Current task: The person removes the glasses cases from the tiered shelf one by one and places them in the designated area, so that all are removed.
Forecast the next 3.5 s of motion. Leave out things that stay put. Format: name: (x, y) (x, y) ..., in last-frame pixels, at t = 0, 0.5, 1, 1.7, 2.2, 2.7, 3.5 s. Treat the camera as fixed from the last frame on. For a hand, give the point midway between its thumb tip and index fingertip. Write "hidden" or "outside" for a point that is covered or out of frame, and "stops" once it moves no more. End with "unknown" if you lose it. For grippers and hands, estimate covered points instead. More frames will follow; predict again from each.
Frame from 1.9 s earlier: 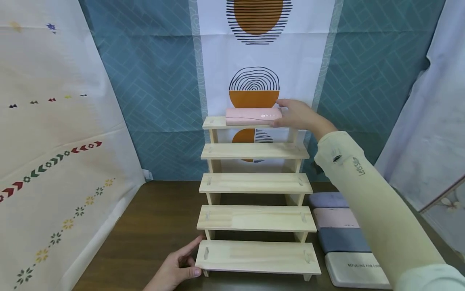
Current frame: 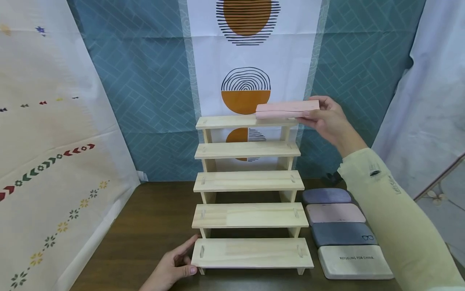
pink angular glasses case: (288, 110) (307, 113) (325, 117) (332, 146) (324, 167) (321, 176) (317, 181)
right hand: (304, 105) (326, 110) (344, 116) (349, 145) (339, 164) (332, 171) (332, 178)

